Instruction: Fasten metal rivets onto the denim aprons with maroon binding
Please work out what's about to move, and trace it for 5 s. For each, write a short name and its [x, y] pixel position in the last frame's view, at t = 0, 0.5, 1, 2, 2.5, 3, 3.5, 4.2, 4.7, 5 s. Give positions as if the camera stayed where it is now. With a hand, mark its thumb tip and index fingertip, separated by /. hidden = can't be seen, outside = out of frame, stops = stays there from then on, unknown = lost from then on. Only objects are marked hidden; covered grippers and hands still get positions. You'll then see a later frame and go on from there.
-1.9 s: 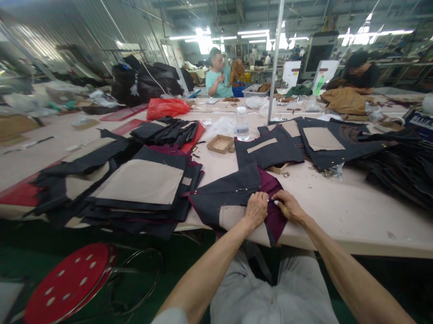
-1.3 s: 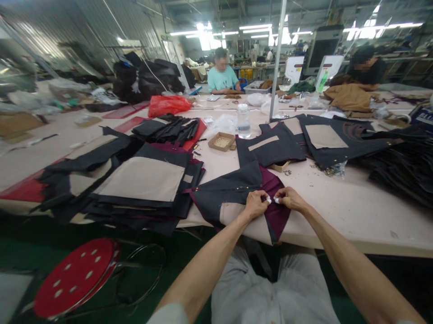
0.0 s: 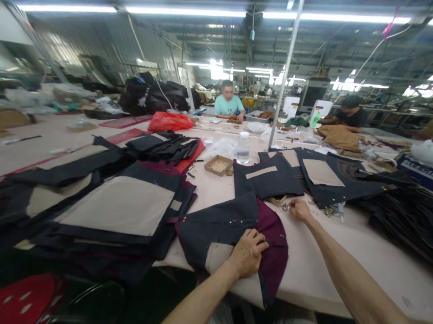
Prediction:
dark denim apron with maroon lining and beige pocket: [231, 236] [234, 241] [236, 238] [236, 238] [236, 234] [234, 229] [233, 233] [235, 238] [237, 244] [239, 244]
left hand: [263, 254]/[271, 248] [263, 255]/[271, 249] [265, 256]/[272, 253] [264, 255]/[270, 251] [262, 250]/[269, 247] [261, 244]/[268, 242] [261, 246]/[268, 244] [266, 246]/[269, 242] [274, 257]/[275, 260] [272, 256]/[277, 251]
right hand: [292, 210]/[290, 209] [291, 211]/[294, 213] [281, 238]/[280, 237] [277, 244]/[277, 241] [277, 243]/[276, 238] [297, 212]/[295, 210] [316, 201]/[316, 200] [271, 242]/[268, 242] [284, 256]/[279, 249] [286, 260]/[283, 252]

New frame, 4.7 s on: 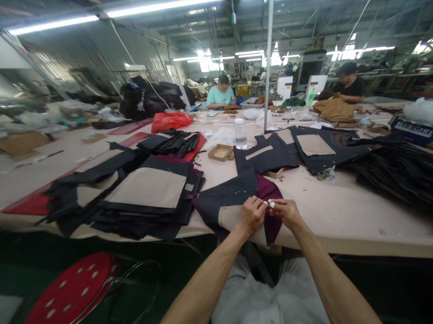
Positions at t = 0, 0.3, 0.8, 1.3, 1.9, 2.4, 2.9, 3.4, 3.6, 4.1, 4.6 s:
dark denim apron with maroon lining and beige pocket: [237, 202] [238, 202] [238, 202] [238, 201] [235, 199] [237, 194] [243, 186] [240, 189] [240, 189] [235, 193] [234, 197]
small metal rivet: hidden hidden hidden hidden hidden hidden hidden hidden hidden [320, 168] [261, 199]
left hand: [265, 207]/[267, 210] [265, 207]/[268, 204] [267, 206]/[269, 205] [268, 208]/[271, 205] [266, 203]/[268, 201] [261, 200]/[263, 200] [261, 199]/[263, 197] [261, 200]/[263, 199] [261, 200]/[263, 199] [260, 201]/[262, 201] [262, 200]/[262, 203]
right hand: [272, 204]/[270, 202] [274, 206]/[274, 203] [275, 205]/[275, 201] [276, 206]/[278, 199] [279, 201]/[278, 199] [317, 177]/[317, 175] [364, 140]/[362, 142] [319, 171]/[319, 172] [318, 172]/[319, 172] [318, 167]/[316, 169] [263, 195]/[263, 200]

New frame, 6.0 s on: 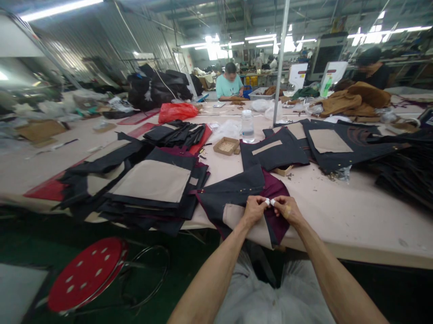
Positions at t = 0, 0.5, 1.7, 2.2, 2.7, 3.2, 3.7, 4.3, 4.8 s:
small metal rivet: [271, 203] [270, 203] [269, 203] [277, 200] [266, 206] [269, 204] [274, 203] [277, 202] [280, 203]
left hand: [268, 203]/[270, 202] [269, 204]/[269, 199] [267, 204]/[269, 201] [265, 200]/[266, 200] [265, 199]/[266, 200] [260, 202]/[260, 204] [269, 201]/[271, 202] [272, 205]/[273, 205] [279, 208]/[278, 207]
right hand: [272, 202]/[273, 205] [271, 201]/[272, 205] [271, 202]/[271, 206] [276, 198]/[275, 198] [271, 209]/[266, 205] [272, 205]/[269, 203] [276, 204]/[272, 204] [281, 204]/[277, 202] [284, 206]/[280, 203]

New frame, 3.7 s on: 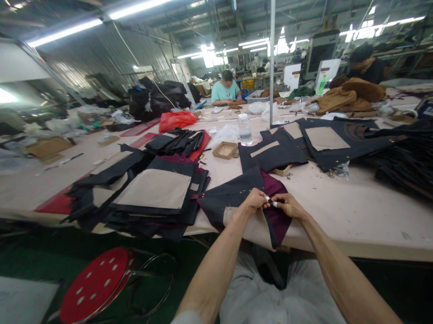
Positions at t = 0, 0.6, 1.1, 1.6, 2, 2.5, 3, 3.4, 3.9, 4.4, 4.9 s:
small metal rivet: [273, 203] [276, 202] [279, 203] [280, 203] [280, 203] [281, 203] [284, 202] [280, 204] [279, 206] stops
left hand: [268, 201]/[270, 202] [272, 205]/[273, 206] [278, 207]/[278, 207] [276, 206]/[277, 205] [274, 208]/[276, 206] [276, 207]/[276, 205] [274, 205]/[273, 204] stops
right hand: [274, 204]/[271, 204] [279, 204]/[276, 202] [283, 206]/[279, 203] [285, 205]/[280, 203] [285, 206]/[280, 203] [286, 206]/[281, 203] [286, 204]/[282, 200] [282, 207]/[280, 202] stops

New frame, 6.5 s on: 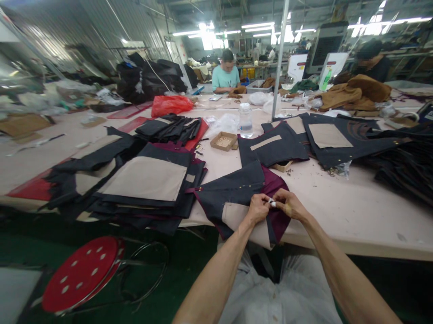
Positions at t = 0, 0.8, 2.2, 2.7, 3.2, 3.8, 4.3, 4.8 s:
left hand: [270, 205]/[272, 203] [271, 203]/[271, 199] [263, 201]/[263, 198] [261, 201]/[260, 199] [260, 200]/[258, 199] [263, 200]/[261, 197] [269, 202]/[270, 200] [267, 203]/[268, 202]
right hand: [276, 204]/[275, 202] [275, 202]/[275, 200] [270, 206]/[268, 201] [269, 206]/[266, 202] [271, 206]/[268, 202] [276, 206]/[272, 201] stops

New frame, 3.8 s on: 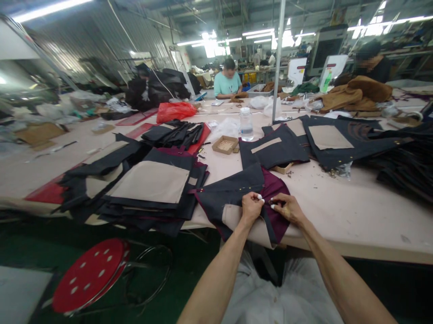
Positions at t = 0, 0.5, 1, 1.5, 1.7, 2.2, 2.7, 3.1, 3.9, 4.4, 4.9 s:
left hand: [263, 201]/[262, 198] [269, 203]/[271, 201] [267, 204]/[268, 203] [267, 206]/[268, 205] [267, 207]/[268, 206] [267, 206]/[269, 206] [271, 203]/[271, 203] [272, 205]/[272, 204] stops
right hand: [275, 207]/[272, 202] [275, 207]/[274, 203] [275, 208]/[273, 204] [276, 209]/[274, 206] [277, 209]/[277, 208] [278, 210]/[278, 209] [288, 203]/[286, 204] [280, 207]/[279, 205] [280, 207]/[279, 202] [280, 207]/[279, 204] [280, 208]/[276, 204]

